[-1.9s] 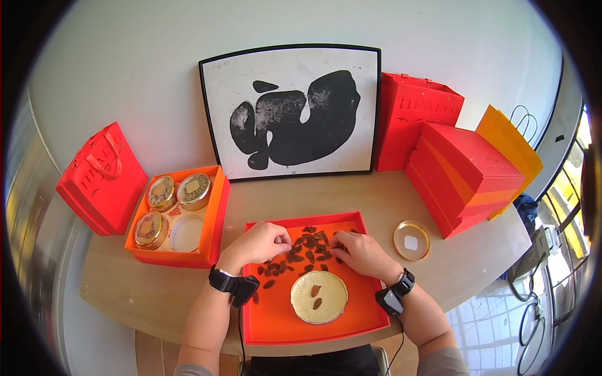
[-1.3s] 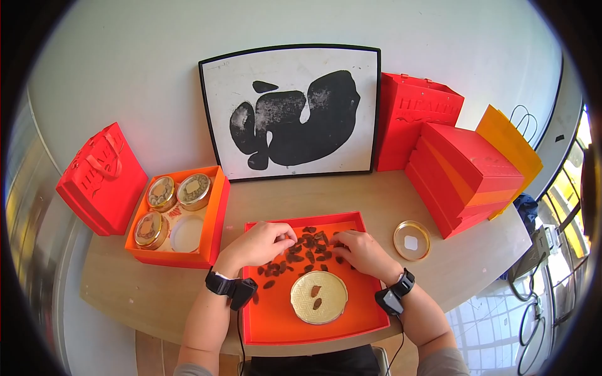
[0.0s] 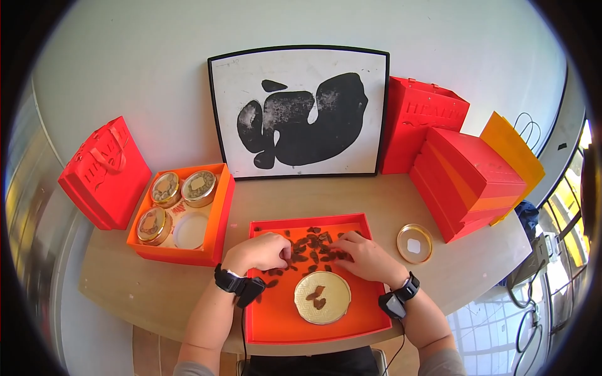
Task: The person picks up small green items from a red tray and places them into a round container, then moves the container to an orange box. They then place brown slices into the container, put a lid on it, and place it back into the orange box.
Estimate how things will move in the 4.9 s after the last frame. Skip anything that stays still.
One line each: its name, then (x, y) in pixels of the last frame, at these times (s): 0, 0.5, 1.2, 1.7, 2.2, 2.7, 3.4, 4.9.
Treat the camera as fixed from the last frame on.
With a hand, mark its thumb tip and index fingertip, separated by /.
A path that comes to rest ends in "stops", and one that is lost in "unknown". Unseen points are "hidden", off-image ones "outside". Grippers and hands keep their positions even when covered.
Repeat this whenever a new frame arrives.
left hand: (283, 264)/(283, 259) (284, 251)/(285, 249) (286, 266)/(290, 250) (276, 264)/(280, 258) (283, 255)/(286, 254) (298, 268)/(301, 254) (285, 259)/(283, 251) (275, 255)/(280, 253)
right hand: (338, 261)/(331, 250) (340, 254)/(339, 251) (332, 267)/(326, 261) (339, 267)/(331, 256) (338, 265)/(340, 259) (331, 262)/(332, 255) (335, 265)/(329, 255) (329, 272)/(324, 266)

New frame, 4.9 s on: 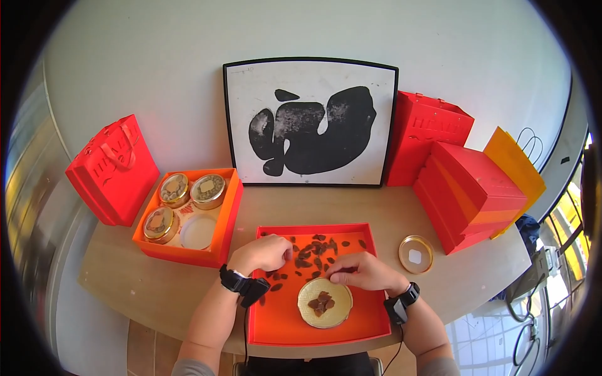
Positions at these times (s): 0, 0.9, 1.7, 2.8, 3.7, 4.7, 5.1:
small brown slice: hidden hidden hidden hidden (327, 260) (322, 287) (329, 294)
left hand: (280, 259)/(285, 258) (303, 268)/(311, 254) (299, 254)/(303, 251) (306, 268)/(311, 265) (321, 259)/(323, 242) (320, 294)/(322, 288) (329, 296)/(331, 287)
right hand: (333, 277)/(328, 272) (339, 273)/(338, 266) (341, 264)/(342, 260) (347, 298)/(347, 292) (336, 259)/(335, 254) (361, 254)/(354, 242) (357, 257)/(350, 243)

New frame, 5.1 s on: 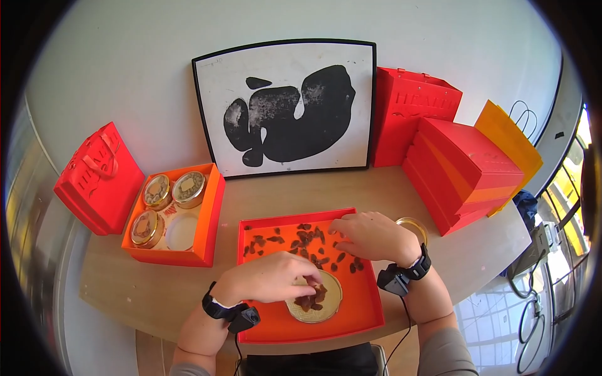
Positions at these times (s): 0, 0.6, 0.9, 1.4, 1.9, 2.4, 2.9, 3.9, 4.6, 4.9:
left hand: (313, 290)/(315, 281) (270, 272)/(272, 259) (268, 268)/(270, 262) (271, 258)/(271, 255) (300, 267)/(302, 258) (289, 262)/(291, 257) (279, 249)/(285, 246) (284, 265)/(287, 253) (288, 259)/(283, 256) (296, 274)/(295, 267)
right hand: (342, 246)/(334, 232) (317, 259)/(313, 249) (318, 255)/(319, 249) (322, 242)/(321, 238) (317, 250)/(308, 233) (316, 249)/(315, 245) (321, 256)/(318, 254) (314, 256)/(314, 250) (331, 253)/(326, 242) (330, 251)/(329, 245)

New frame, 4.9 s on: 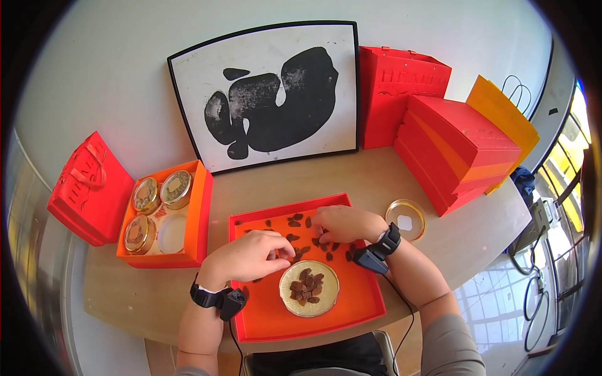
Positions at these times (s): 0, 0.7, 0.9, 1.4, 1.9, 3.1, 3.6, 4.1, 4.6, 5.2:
left hand: (288, 268)/(287, 260) (271, 262)/(269, 254) (276, 263)/(273, 253) (272, 257)/(269, 252) (265, 253)/(269, 248) (263, 250)/(277, 249) (267, 255)/(280, 255) (270, 255)/(275, 252) (283, 279)/(288, 274) (288, 276)/(294, 271)
right hand: (324, 240)/(322, 234) (325, 248)/(317, 235) (327, 245)/(321, 232) (326, 242)/(325, 237) (323, 243)/(320, 235) (326, 231)/(322, 227) (328, 234)/(325, 231) (329, 239)/(321, 233) (333, 239)/(335, 236) (337, 237)/(335, 238)

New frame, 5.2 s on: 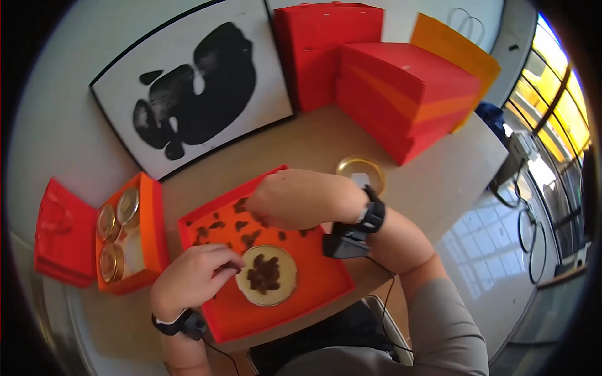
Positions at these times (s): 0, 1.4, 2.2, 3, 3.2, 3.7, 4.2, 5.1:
small brown slice: hidden hidden hidden (244, 274) (255, 284) (255, 281) hidden hidden
left hand: (233, 270)/(238, 263) (210, 246)/(210, 236) (202, 240)/(209, 237) (235, 274)/(245, 263) (248, 288)/(259, 277) (253, 289)/(262, 272) (216, 258)/(214, 243) (203, 253)/(209, 248)
right hand: (273, 217)/(272, 218) (263, 231)/(261, 222) (256, 229)/(254, 223) (276, 209)/(265, 203) (277, 210)/(268, 207) (280, 213)/(272, 209) (289, 220)/(282, 213) (279, 204)/(276, 204)

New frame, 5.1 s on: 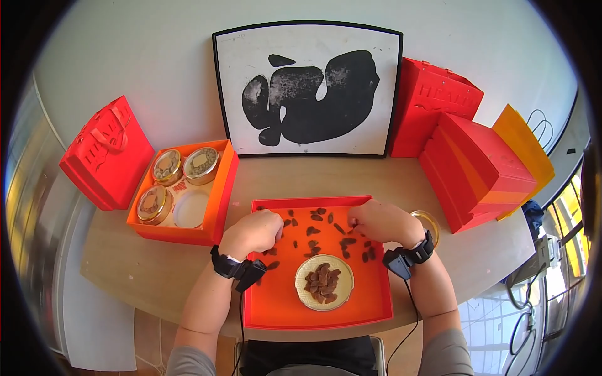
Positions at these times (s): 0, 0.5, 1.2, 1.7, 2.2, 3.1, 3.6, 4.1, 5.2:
round gold container: (324, 282) (324, 282) (324, 282) (324, 282) (324, 282) (324, 282) (314, 248) (326, 295) (326, 295)
left hand: (265, 240)/(272, 238) (308, 269)/(313, 259) (269, 252)/(272, 243) (268, 254)/(266, 246) (308, 275)/(304, 271) (273, 259)/(275, 243) (276, 248)/(278, 242) (296, 228)/(296, 214) (300, 227)/(296, 225)
right hand: (360, 227)/(355, 226) (351, 243)/(347, 232) (349, 233)/(349, 230) (346, 235)/(343, 226) (347, 232)/(349, 230) (332, 258)/(326, 249) (334, 229)/(330, 224) (328, 253)/(322, 244) (326, 253)/(327, 248)

